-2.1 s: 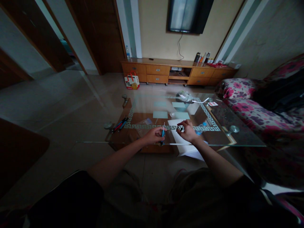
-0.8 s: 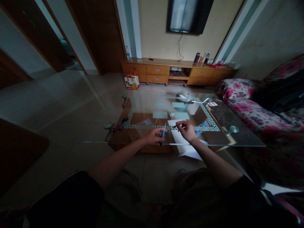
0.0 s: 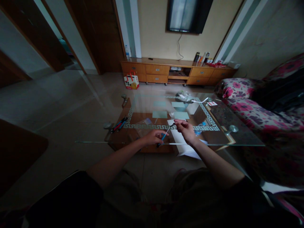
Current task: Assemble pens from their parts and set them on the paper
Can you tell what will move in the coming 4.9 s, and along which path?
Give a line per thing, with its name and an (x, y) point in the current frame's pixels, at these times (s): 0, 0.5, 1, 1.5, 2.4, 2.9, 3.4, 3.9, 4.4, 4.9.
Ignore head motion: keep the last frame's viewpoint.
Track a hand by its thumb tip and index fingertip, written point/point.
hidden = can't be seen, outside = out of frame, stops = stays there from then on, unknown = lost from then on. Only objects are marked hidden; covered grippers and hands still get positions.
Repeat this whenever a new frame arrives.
small dark pen tip section: (175, 123) (173, 125) (172, 128) (170, 129) (168, 131) (167, 131) stops
left hand: (164, 144)/(168, 136) (164, 144)/(169, 137) (164, 144)/(168, 135) (164, 139)/(165, 136) (164, 134)/(165, 133) stops
right hand: (176, 123)/(174, 121) (175, 124)/(173, 123) (172, 128)/(171, 126) (171, 129)/(170, 127) (170, 132)/(169, 130) (169, 132)/(168, 131) (168, 133)/(167, 131) (168, 132)/(169, 137) (168, 133)/(168, 134) (168, 134)/(168, 134)

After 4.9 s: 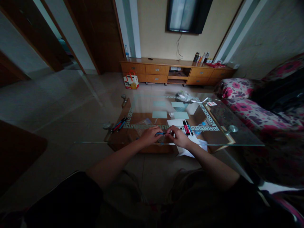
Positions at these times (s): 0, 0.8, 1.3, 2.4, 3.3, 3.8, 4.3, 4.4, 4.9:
black pen cap: hidden hidden hidden hidden (180, 125) (173, 127) (171, 128) stops
right hand: (167, 134)/(168, 134) (167, 133)/(168, 137) (166, 136)/(167, 136) (180, 132)/(179, 127) (180, 125)/(180, 125) (175, 128)/(172, 126) (174, 130)/(171, 128) stops

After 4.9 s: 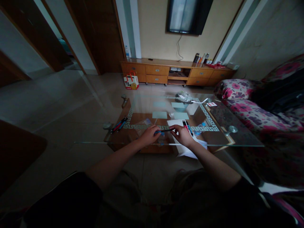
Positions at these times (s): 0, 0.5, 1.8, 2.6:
left hand: (160, 133)/(161, 133) (161, 135)/(161, 135) (161, 134)/(161, 135) (164, 138)/(165, 135)
right hand: (172, 132)/(170, 129) (171, 134)/(169, 131) (168, 134)/(168, 137) (166, 136)/(167, 135)

